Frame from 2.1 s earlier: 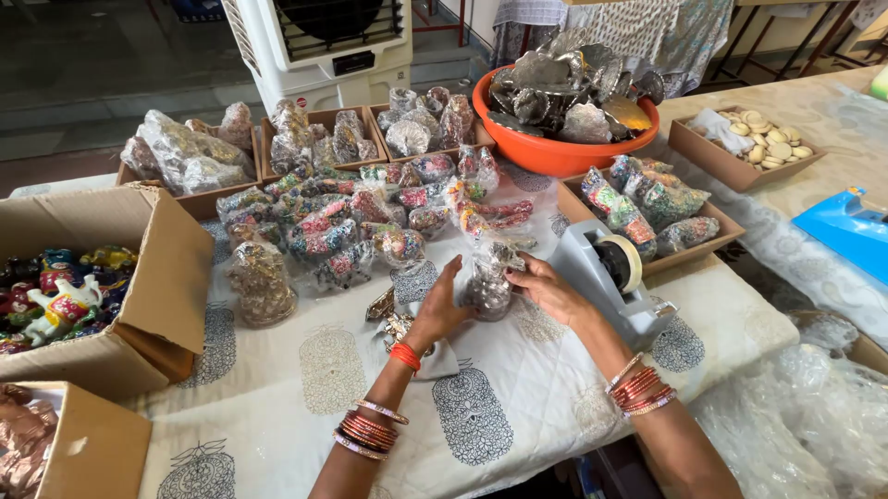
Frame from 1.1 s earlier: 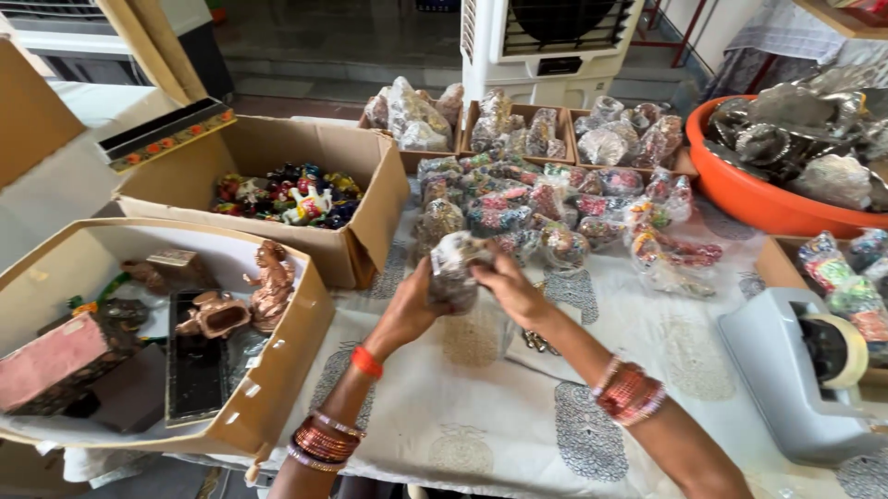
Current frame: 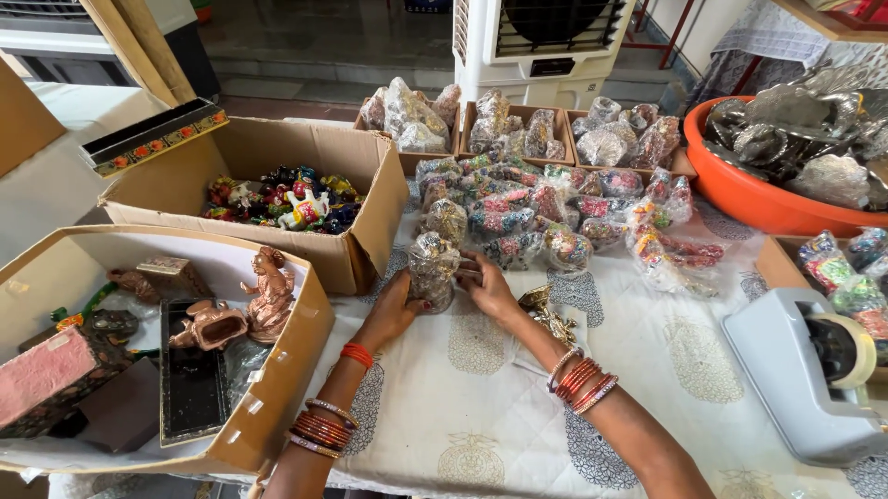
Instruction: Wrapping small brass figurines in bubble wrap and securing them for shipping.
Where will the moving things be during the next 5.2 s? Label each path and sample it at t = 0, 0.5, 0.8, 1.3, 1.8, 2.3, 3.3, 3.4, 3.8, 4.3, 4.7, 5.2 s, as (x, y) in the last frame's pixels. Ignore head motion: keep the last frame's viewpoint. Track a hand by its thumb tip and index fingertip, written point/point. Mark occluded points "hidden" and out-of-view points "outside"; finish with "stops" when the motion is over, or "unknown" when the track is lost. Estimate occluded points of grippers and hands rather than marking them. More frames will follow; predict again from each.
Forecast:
small brass figurine: (549, 316) (549, 316) (549, 316) (539, 326) (515, 277) (547, 292) (551, 304) (569, 315) (548, 295) (578, 308) (573, 298) (574, 277)
white wiping cloth: (544, 352) (544, 352) (544, 352) (549, 357) (565, 296) (556, 257) (564, 256) (570, 267) (548, 254) (575, 273) (569, 274) (628, 283)
left hand: (425, 304)/(419, 267) (421, 301)/(416, 264) (423, 306)/(405, 267) (541, 298)/(532, 265) (515, 265)/(517, 267) (539, 281)/(545, 276) (543, 291)/(556, 293) (558, 300)/(568, 306) (540, 290)/(549, 291) (565, 299)/(570, 308) (566, 293)/(576, 307) (565, 289)/(572, 289)
right hand: (457, 281)/(458, 254) (463, 283)/(456, 250) (510, 270)/(495, 254) (563, 344)/(573, 318) (595, 281)/(588, 282) (568, 311)/(567, 271) (589, 321)/(578, 276) (583, 307)/(588, 281) (574, 304)/(575, 274) (613, 279)/(604, 271) (606, 285)/(596, 276) (622, 281)/(615, 277)

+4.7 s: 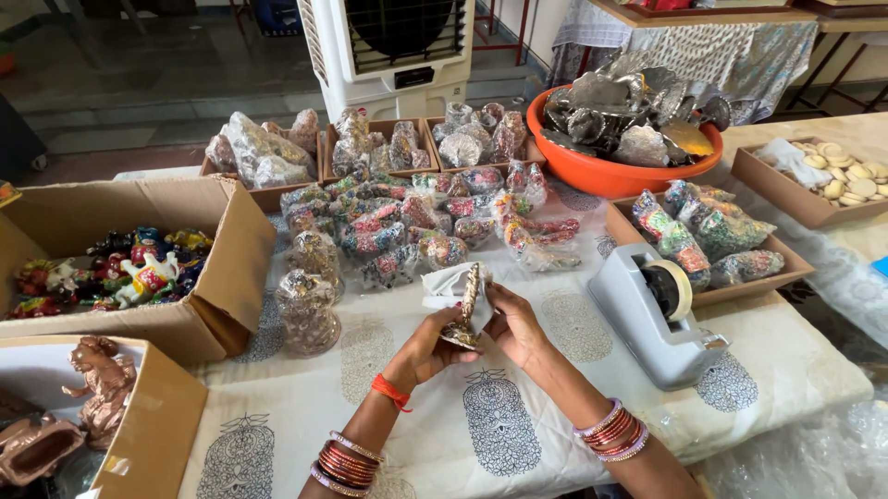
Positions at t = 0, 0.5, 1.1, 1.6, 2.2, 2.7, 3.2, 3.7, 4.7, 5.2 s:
small brass figurine: (466, 308) (459, 290) (436, 322) (432, 339) (450, 322) (456, 317) (450, 322) (452, 302) (427, 279) (424, 282)
white wiping cloth: (452, 290) (507, 285) (443, 292) (427, 300) (452, 268) (466, 261) (456, 272) (493, 290) (449, 306) (455, 304)
left hand: (457, 306)/(469, 317) (451, 306)/(458, 303) (409, 289)/(446, 293) (407, 294)/(441, 291) (411, 287)/(462, 301) (419, 284)/(463, 291) (417, 283)/(458, 286) (416, 281)/(463, 288) (417, 283)/(417, 269) (421, 287)/(411, 270)
right hand: (491, 289)/(481, 281) (505, 281)/(499, 278) (455, 335)/(444, 299) (460, 341)/(434, 307) (480, 304)/(464, 266) (488, 296)/(471, 261) (480, 309)/(462, 271) (517, 274)/(492, 274) (464, 321)/(442, 310) (466, 316)/(454, 307)

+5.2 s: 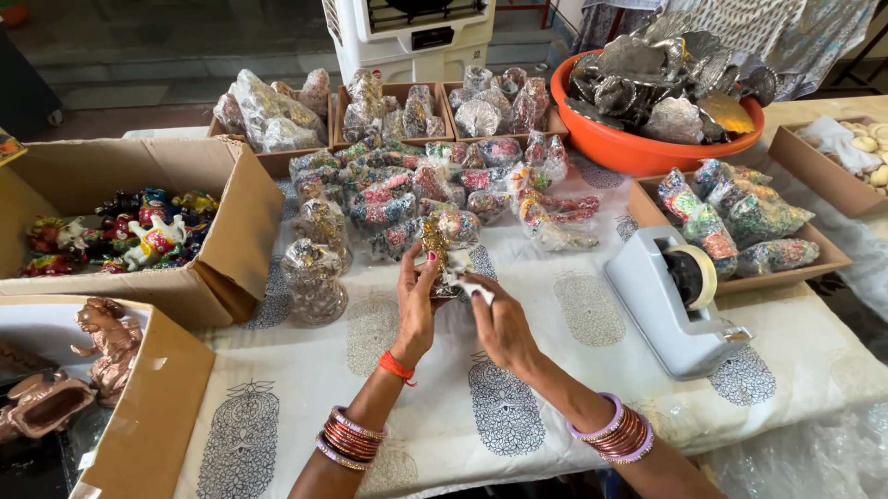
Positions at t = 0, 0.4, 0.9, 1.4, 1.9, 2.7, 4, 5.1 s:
small brass figurine: (437, 256) (443, 257) (443, 261) (431, 257) (439, 259) (441, 281) stops
white wiping cloth: (469, 281) (475, 280) (476, 282) (476, 301) (475, 290) (472, 304) (458, 300) (484, 258)
left hand: (434, 261)/(424, 242) (433, 260)/(428, 240) (435, 261)/(431, 245) (426, 262)/(429, 253) (442, 267)/(439, 257) (434, 264)/(440, 267) (434, 264)/(439, 237) (421, 266)/(413, 252)
right hand: (479, 294)/(467, 284) (484, 287)/(471, 283) (482, 286)/(479, 300) (490, 284)/(472, 288) (481, 298)/(473, 286) (466, 295)/(462, 300) (461, 316)/(453, 289) (491, 275)/(484, 253)

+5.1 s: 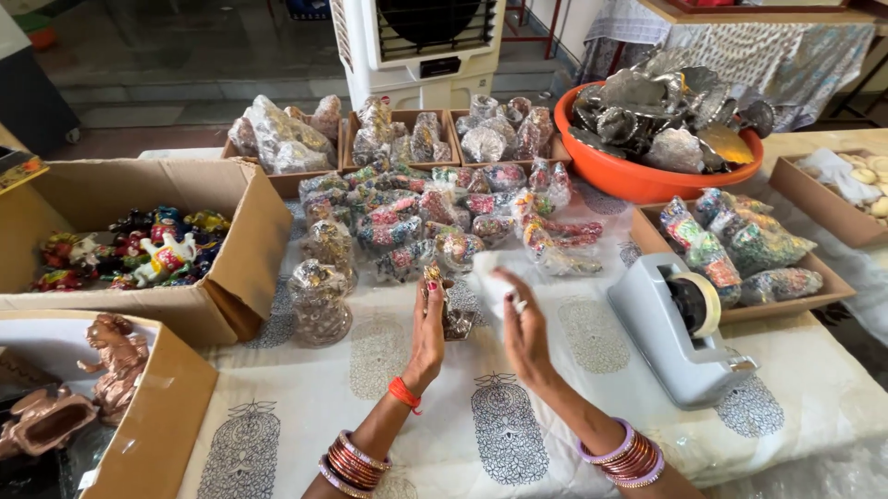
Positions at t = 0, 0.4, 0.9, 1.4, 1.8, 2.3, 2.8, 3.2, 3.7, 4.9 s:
small brass figurine: (445, 304) (441, 300) (446, 300) (442, 293) (432, 290) (439, 291) (443, 291) (465, 318) (454, 321) (448, 329)
white wiping cloth: (493, 283) (465, 297) (471, 303) (467, 312) (462, 313) (462, 319) (467, 321) (497, 329) (463, 290) (457, 312)
left hand: (430, 289)/(422, 275) (433, 291)/(427, 281) (448, 294)/(434, 275) (443, 294)/(434, 280) (431, 293)/(420, 285) (436, 293)/(426, 284) (440, 295)/(432, 284) (449, 296)/(446, 285) (442, 291)/(474, 293) (424, 286)/(434, 286)
right hand: (499, 299)/(492, 278) (469, 337)/(465, 298) (470, 346)/(471, 312) (466, 347)/(464, 318) (462, 355)/(456, 318) (464, 359)/(459, 323) (465, 361)/(460, 326) (495, 320)/(496, 328) (465, 339)/(457, 297) (464, 341)/(448, 315)

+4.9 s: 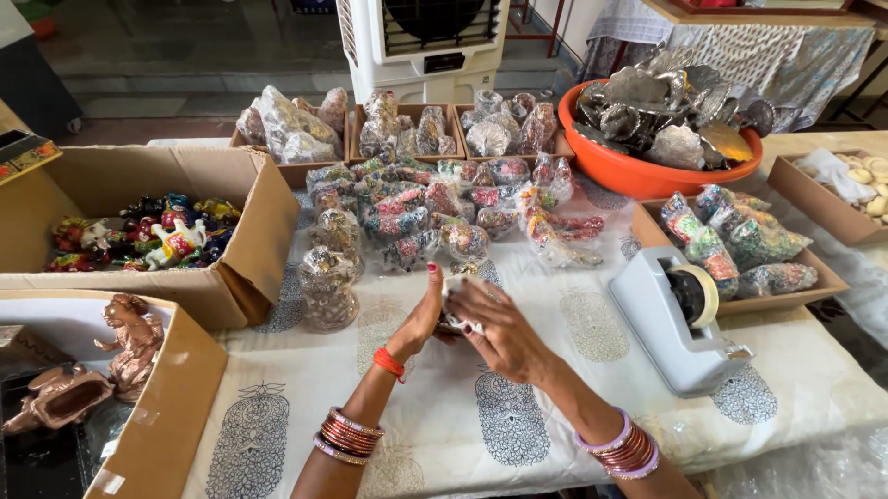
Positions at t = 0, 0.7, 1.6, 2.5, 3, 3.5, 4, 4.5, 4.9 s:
small brass figurine: (450, 316) (453, 320) (466, 302) (453, 311) (452, 304) (464, 294) (449, 266) stops
white wiping cloth: (459, 298) (471, 287) (508, 298) (462, 269) (467, 263) (509, 296) (459, 301) (464, 291) (467, 288)
left hand: (427, 272)/(436, 274) (437, 272)/(464, 276) (437, 269)/(476, 287) (420, 259)/(468, 281) (419, 259)/(470, 285) (437, 266)/(474, 284) (448, 273)/(447, 261) (454, 279)/(448, 261) (453, 279)/(447, 261)
right hand: (466, 326)/(450, 300) (475, 318)/(460, 289) (528, 265)/(519, 245) (483, 320)/(466, 281) (494, 307)/(471, 276) (536, 269)/(509, 276) (468, 324)/(465, 286) (470, 317)/(461, 305) (476, 319)/(463, 302)

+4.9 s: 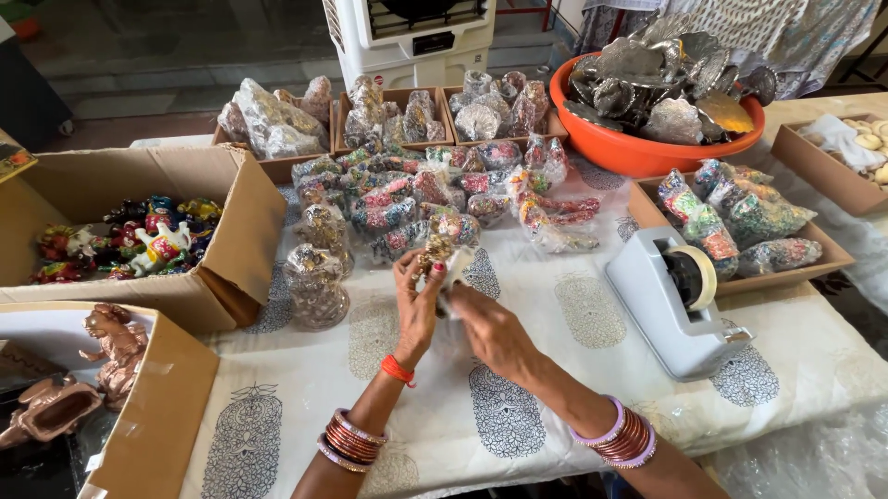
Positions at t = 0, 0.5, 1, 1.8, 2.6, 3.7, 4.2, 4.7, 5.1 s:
small brass figurine: (434, 263) (429, 257) (423, 263) (442, 281) (425, 274) (442, 275) (450, 281) (422, 272) (421, 271)
white wiping cloth: (455, 280) (447, 289) (446, 290) (469, 315) (472, 285) (471, 268) (489, 301) (450, 288) (456, 290)
left hand: (442, 270)/(435, 252) (438, 268)/(429, 251) (433, 266)/(426, 253) (441, 275)/(443, 260) (432, 266)/(412, 245) (448, 274)/(429, 237) (447, 269)/(446, 236) (435, 267)/(429, 242) (432, 264)/(435, 260)
right hand: (466, 312)/(451, 295) (459, 318)/(441, 305) (456, 319)/(440, 308) (472, 301)/(461, 296) (472, 313)/(454, 289) (476, 300)/(466, 289) (492, 287)/(488, 287) (456, 317)/(453, 307) (457, 319)/(446, 308)

